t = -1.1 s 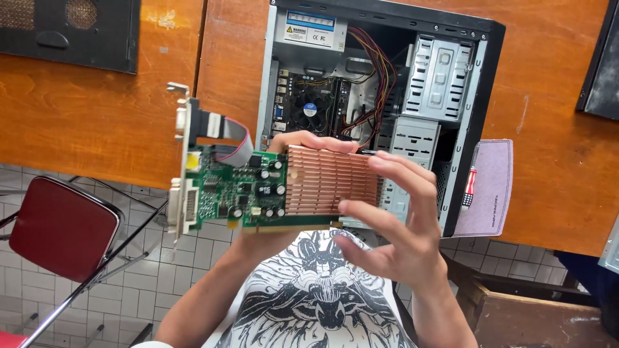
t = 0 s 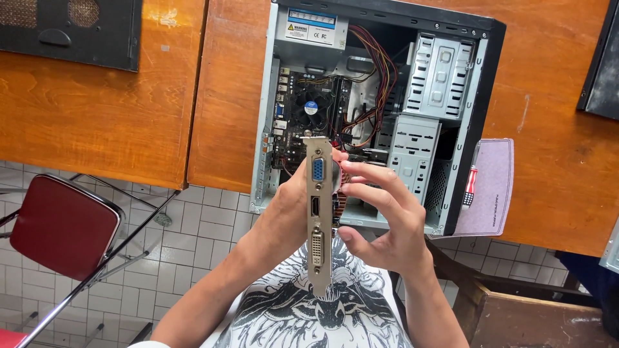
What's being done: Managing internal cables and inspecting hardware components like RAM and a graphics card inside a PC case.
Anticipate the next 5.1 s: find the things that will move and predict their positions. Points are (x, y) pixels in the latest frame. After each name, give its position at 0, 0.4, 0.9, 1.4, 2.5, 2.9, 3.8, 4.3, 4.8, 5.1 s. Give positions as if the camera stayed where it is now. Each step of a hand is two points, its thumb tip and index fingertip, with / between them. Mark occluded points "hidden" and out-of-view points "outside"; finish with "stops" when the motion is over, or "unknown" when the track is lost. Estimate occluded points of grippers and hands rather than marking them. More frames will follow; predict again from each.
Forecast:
green graphics card with copper heatsink: (325, 201) (302, 197) (290, 206) (287, 212) (282, 188) (278, 185) (271, 204) (293, 221) (306, 222) (306, 212)
left hand: (339, 197)/(349, 176) (328, 217)/(341, 168) (336, 211)/(345, 171) (297, 148)/(302, 134) (337, 195)/(337, 161) (330, 206)/(328, 161) (297, 226)/(303, 175) (282, 241)/(295, 191) (318, 247)/(315, 242) (339, 228)/(345, 196)
right hand: (340, 229)/(344, 188) (341, 232)/(335, 191) (353, 254)/(357, 228) (351, 253)/(354, 236) (340, 228)/(338, 218) (341, 225)/(337, 214) (345, 236)/(341, 224) (339, 259)/(340, 209) (338, 249)/(333, 215) (343, 242)/(335, 207)

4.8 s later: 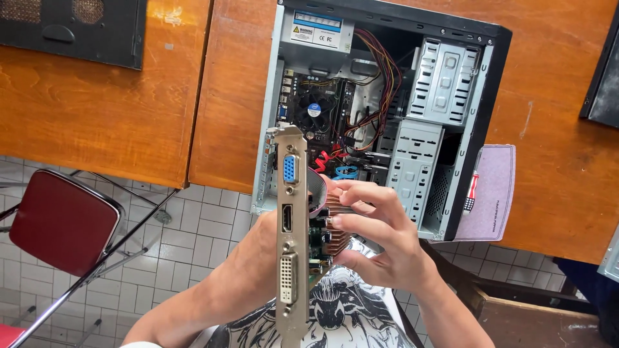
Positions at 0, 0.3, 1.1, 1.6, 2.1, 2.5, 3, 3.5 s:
green graphics card with copper heatsink: (309, 228) (310, 219) (345, 126) (347, 138) (339, 136) (320, 142) (319, 146) (298, 143)
left hand: (321, 253)/(318, 249) (343, 236)/(350, 203) (341, 188)/(323, 146) (336, 181)/(333, 151) (332, 174)/(333, 148) (331, 189)/(334, 150) (329, 194)/(331, 150) (317, 185)/(318, 142)
right hand: (342, 256)/(337, 222) (347, 250)/(340, 214) (343, 195)/(347, 149) (334, 200)/(355, 159) (327, 206)/(346, 154) (331, 211)/(345, 162) (333, 209)/(346, 161) (337, 202)/(358, 180)

